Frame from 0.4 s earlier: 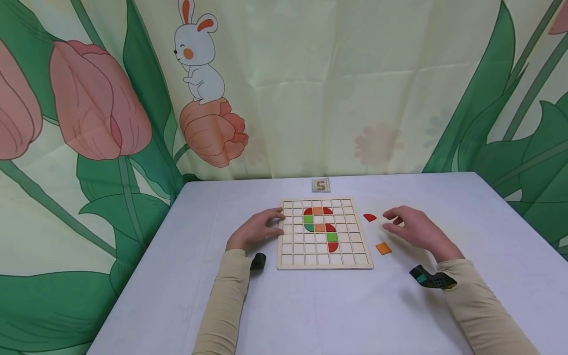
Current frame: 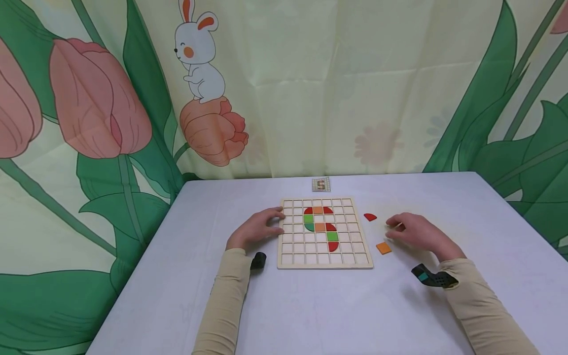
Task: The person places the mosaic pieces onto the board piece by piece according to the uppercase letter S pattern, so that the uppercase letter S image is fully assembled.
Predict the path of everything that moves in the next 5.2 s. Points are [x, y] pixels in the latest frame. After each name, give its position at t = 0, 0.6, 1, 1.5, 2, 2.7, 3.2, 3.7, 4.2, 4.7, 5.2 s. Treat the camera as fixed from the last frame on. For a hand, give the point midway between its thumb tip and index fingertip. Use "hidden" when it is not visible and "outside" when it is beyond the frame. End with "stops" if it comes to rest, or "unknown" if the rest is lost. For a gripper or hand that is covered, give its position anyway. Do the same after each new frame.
orange square mosaic tile: [383, 248] [383, 247] [378, 230] [379, 225] [377, 222] [339, 240] [323, 246] stops
right hand: [390, 232] [385, 250] [382, 232] [383, 226] [381, 224] [339, 244] [324, 249] [326, 250] [326, 248] [379, 213] [375, 216]

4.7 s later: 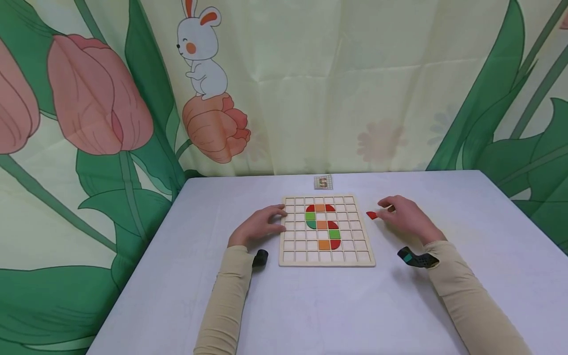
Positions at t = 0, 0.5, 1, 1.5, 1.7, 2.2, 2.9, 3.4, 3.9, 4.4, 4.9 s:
red quarter-circle mosaic tile: [372, 215] [372, 214] [373, 211] [373, 210] [373, 215] [370, 219] [332, 228] [314, 242] stops
right hand: [381, 211] [378, 215] [371, 215] [373, 214] [371, 218] [372, 222] [334, 232] [314, 247] stops

